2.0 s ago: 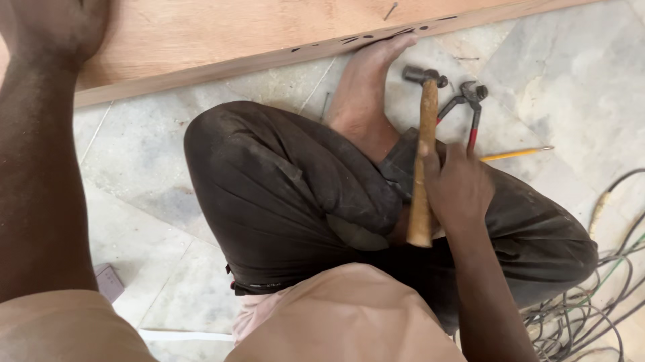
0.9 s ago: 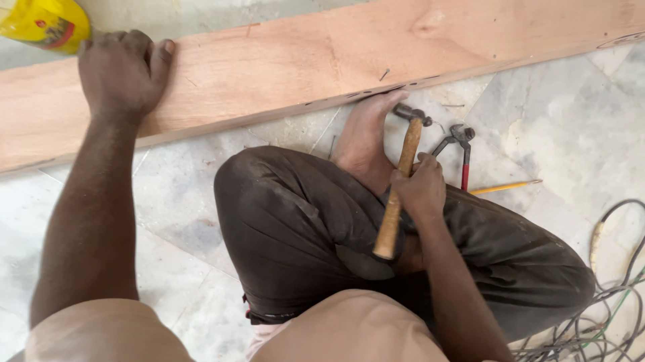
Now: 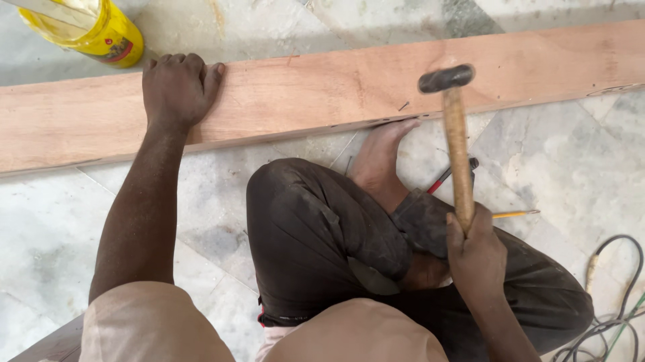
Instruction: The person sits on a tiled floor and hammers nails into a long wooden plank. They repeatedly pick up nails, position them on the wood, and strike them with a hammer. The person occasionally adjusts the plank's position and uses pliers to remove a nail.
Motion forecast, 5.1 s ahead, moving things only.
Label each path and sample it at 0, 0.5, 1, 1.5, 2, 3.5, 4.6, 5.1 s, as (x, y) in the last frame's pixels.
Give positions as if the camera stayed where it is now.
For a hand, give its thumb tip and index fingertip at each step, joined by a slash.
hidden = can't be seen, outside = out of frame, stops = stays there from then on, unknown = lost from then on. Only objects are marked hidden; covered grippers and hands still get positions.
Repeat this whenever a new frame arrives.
wooden-handled ball-peen hammer: (459, 156) (600, 219) (600, 219) (599, 226) (593, 221) (507, 164) (463, 218) (459, 218)
left hand: (219, 66)/(198, 81) (221, 63)/(200, 75) (219, 59)/(200, 73) (219, 55)/(200, 70) (218, 60)/(199, 74) (225, 58)/(206, 70) (224, 35)/(207, 50) (226, 38)/(208, 52)
right hand: (448, 219)/(471, 207) (482, 225)/(491, 219) (499, 218)/(508, 228) (532, 218)/(550, 212) (567, 216)/(569, 213) (473, 227)/(477, 227) (450, 239)/(442, 238) (448, 238)/(437, 236)

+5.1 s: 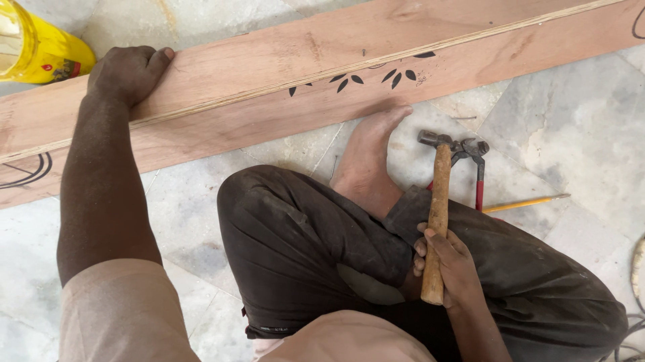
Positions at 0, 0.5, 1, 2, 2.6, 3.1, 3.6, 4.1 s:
wooden-handled ball-peen hammer: (438, 209) (472, 175) (370, 137) (190, 70) outside (451, 145) (433, 231) (419, 226)
long joined plywood plank: (292, 80) (266, 84) (195, 115) (89, 139) (160, 118) (214, 96) (295, 79) (300, 77)
left hand: (169, 48)/(158, 64) (157, 59)/(141, 78) (180, 70)/(161, 80) (173, 78)/(165, 94) (170, 53)/(165, 77) (175, 43)/(166, 70) (180, 38)/(166, 54) (182, 45)/(163, 51)
right hand: (429, 230)/(419, 228) (450, 216)/(446, 213) (361, 101)/(370, 89) (229, 58)/(228, 50) (283, 5)/outside (434, 202)/(438, 202) (416, 261)/(417, 264) (412, 248)/(407, 247)

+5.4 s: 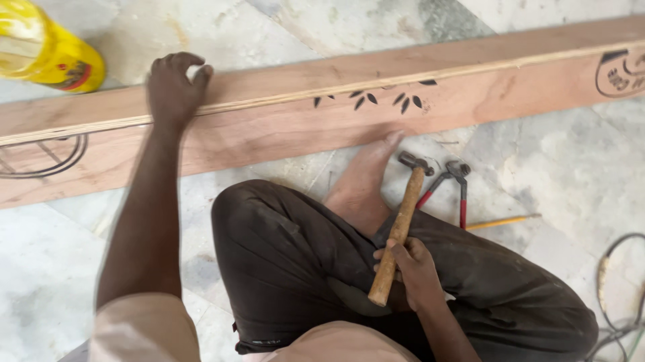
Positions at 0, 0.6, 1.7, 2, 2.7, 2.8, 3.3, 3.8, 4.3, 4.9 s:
wooden-handled ball-peen hammer: (401, 223) (426, 201) (387, 134) (346, 117) (357, 104) (349, 103) (356, 102) (367, 93) (477, 51) (495, 63)
long joined plywood plank: (302, 109) (274, 111) (240, 104) (226, 110) (246, 108) (250, 108) (256, 107) (257, 111) (275, 106) (280, 107)
left hand: (209, 72)/(199, 73) (265, 133)/(272, 141) (250, 117)/(256, 108) (256, 119)/(259, 111) (270, 128)/(266, 123) (269, 128)/(266, 124) (269, 129)/(265, 127) (269, 131)/(267, 131) (269, 133)/(265, 131) (268, 133)/(263, 136)
right hand: (393, 241)/(390, 243) (429, 208)/(416, 209) (391, 184)/(403, 164) (361, 164)/(369, 139) (373, 150)/(386, 122) (370, 150)/(381, 124) (375, 155)/(390, 136) (375, 156)/(392, 138) (434, 147)/(459, 129) (461, 146)/(483, 137)

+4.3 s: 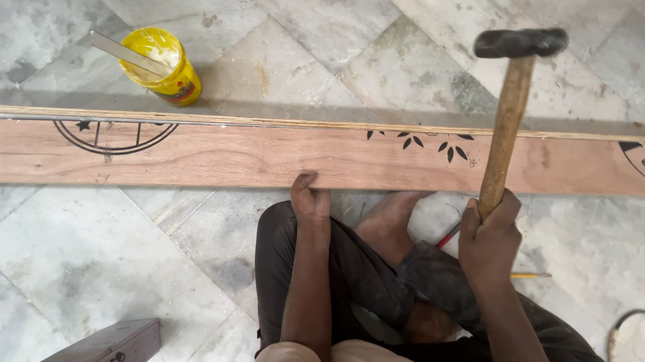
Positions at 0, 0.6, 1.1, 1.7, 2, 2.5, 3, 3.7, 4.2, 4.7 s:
wooden-handled ball-peen hammer: (503, 141) (514, 151) (469, 175) (477, 199) (518, 280) (483, 279) hidden hidden hidden hidden
long joined plywood plank: (322, 154) (327, 155) (333, 158) (330, 158) (340, 161) (344, 165) (235, 158) (225, 149) (217, 143) (222, 164)
left hand: (313, 175)/(309, 173) (312, 174)/(308, 177) (312, 176)/(309, 175) (314, 178)/(311, 170) (315, 179)/(313, 172) (317, 184)/(317, 171) (333, 185)/(334, 172) (313, 181)/(333, 172) (322, 175)/(335, 180) (205, 131)/(177, 129)
right hand: (462, 209)/(483, 198) (485, 212)/(503, 208) (465, 220)/(484, 213) (470, 239)/(481, 239) (511, 296)/(502, 296) (516, 254)/(512, 271) (334, 111)/(349, 117) (368, 113)/(383, 118) (367, 104)/(380, 108) (416, 124)/(424, 130)

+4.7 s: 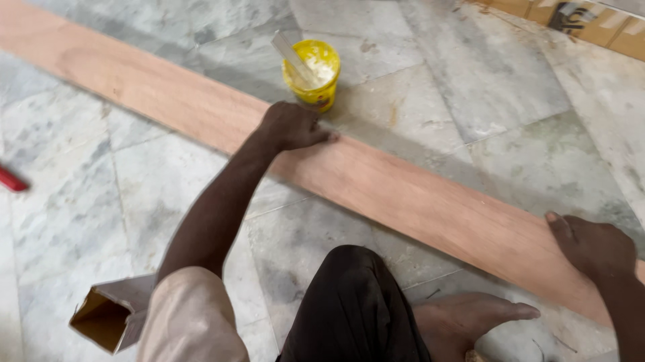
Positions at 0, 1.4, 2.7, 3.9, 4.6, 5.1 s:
long joined plywood plank: (338, 169) (343, 186) (347, 180) (367, 221) (504, 288) (488, 301)
left hand: (344, 139)/(320, 126) (245, 179)/(245, 174) (246, 162)/(208, 147) (390, 195)/(374, 184) (470, 219)/(433, 233) (460, 222)/(426, 243)
right hand: (557, 219)/(562, 228) (417, 191)/(436, 197) (408, 170)/(432, 192) (407, 199)/(429, 216) (444, 236)/(461, 237) (449, 233)/(469, 260)

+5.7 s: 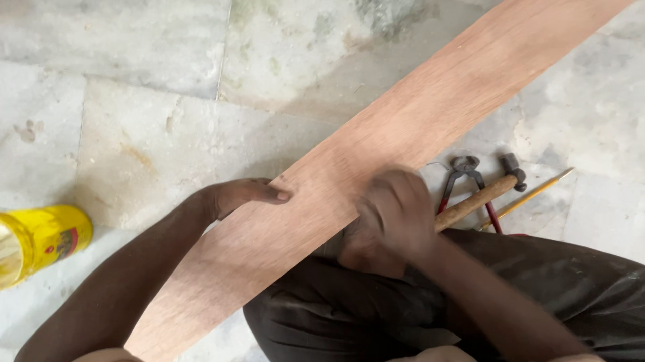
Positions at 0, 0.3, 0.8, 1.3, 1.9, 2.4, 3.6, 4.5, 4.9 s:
long joined plywood plank: (358, 161) (362, 148) (391, 109) (364, 106) (305, 167) (285, 169) (243, 201) (238, 196) (240, 194)
left hand: (286, 200)/(279, 193) (280, 194)/(278, 192) (338, 133)/(308, 121) (308, 113)/(278, 132) (238, 175)/(220, 193) (243, 155)/(227, 175) (241, 161)/(222, 182) (241, 142)/(223, 163) (242, 137)/(224, 157)
right hand: (350, 197)/(363, 186) (360, 213)/(366, 192) (320, 207)/(318, 196) (448, 165)/(458, 160) (436, 167)/(438, 163) (350, 207)/(342, 190) (300, 258)/(285, 247) (291, 225)/(288, 220) (300, 223)/(296, 223)

